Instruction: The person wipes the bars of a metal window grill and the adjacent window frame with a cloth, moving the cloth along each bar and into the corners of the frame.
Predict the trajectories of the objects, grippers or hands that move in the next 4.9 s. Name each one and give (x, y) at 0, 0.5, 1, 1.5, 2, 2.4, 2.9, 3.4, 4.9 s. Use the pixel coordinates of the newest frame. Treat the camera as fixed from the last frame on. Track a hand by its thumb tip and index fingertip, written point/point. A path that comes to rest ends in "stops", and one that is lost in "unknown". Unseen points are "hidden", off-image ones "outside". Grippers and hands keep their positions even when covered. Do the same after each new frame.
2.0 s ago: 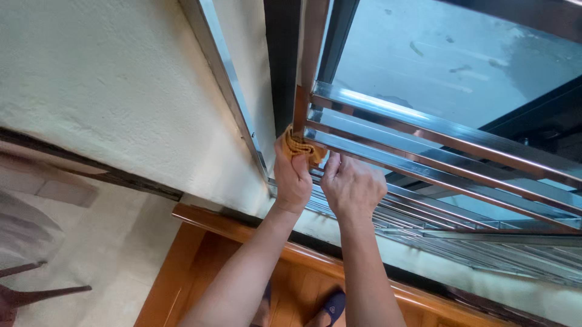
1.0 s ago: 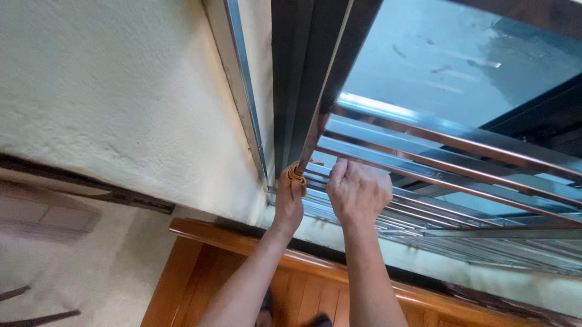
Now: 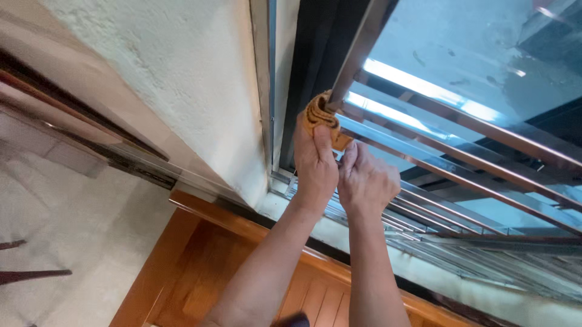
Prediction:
orange cloth: (323, 118) (305, 159) (309, 158) (374, 204) (445, 221) (358, 174) (395, 198) (449, 222) (395, 211)
steel window grill panel: (446, 173) (447, 175) (460, 169) (455, 186) (455, 186) (457, 202) (414, 182) (401, 170) (428, 182)
left hand: (320, 130)/(323, 120) (301, 164)/(310, 156) (305, 161)/(309, 154) (338, 190)/(362, 175) (352, 190)/(348, 167) (358, 186)/(363, 175) (369, 186)/(369, 169) (390, 188)/(383, 185) (371, 157)/(377, 145)
right hand: (351, 145)/(352, 152) (362, 145)/(357, 156) (356, 149)/(354, 156) (393, 215)/(387, 195) (427, 231)/(448, 203) (331, 186)/(342, 165) (368, 198)/(384, 177) (434, 236)/(446, 206) (391, 223)/(395, 199)

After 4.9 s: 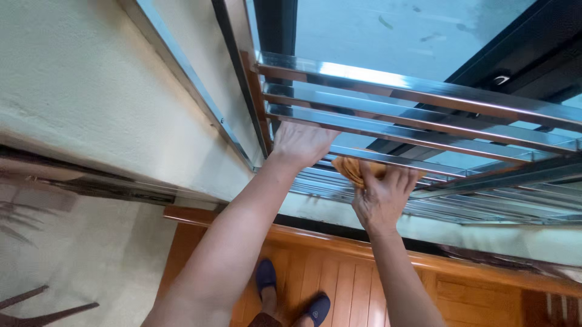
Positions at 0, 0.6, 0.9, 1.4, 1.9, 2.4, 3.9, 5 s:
orange cloth: (371, 172) (336, 169) (315, 168) (390, 171) (343, 161) (354, 166) (424, 169) (350, 155)
steel window grill panel: (391, 136) (404, 147) (382, 142) (410, 141) (394, 131) (396, 136) (398, 128) (356, 100)
left hand: (332, 127)/(336, 115) (348, 126)/(342, 106) (329, 122)/(316, 115) (354, 117)/(348, 116) (349, 117)/(341, 116) (341, 124)/(332, 123) (341, 113)/(333, 109) (368, 174)/(361, 161)
right hand: (371, 184)/(368, 161) (328, 172)/(321, 157) (284, 169)/(283, 161) (366, 162)/(368, 154) (325, 163)/(316, 152) (312, 158)/(319, 146) (414, 169)/(413, 167) (514, 186)/(506, 164)

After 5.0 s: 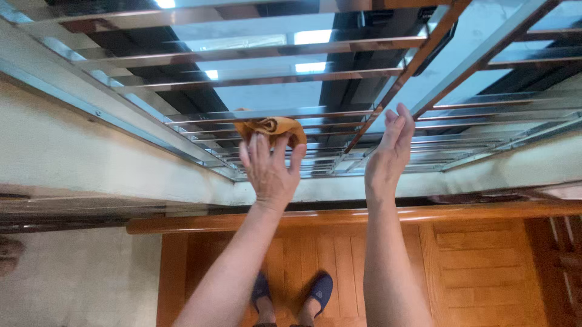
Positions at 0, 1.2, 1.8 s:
orange cloth: (271, 131) (306, 138) (280, 128)
steel window grill panel: (264, 80) (236, 91) (237, 81)
left hand: (293, 145)/(283, 134) (292, 140)/(308, 123) (273, 128)/(285, 123)
right hand: (401, 123)/(401, 105) (376, 113)/(349, 101) (371, 123)/(350, 116)

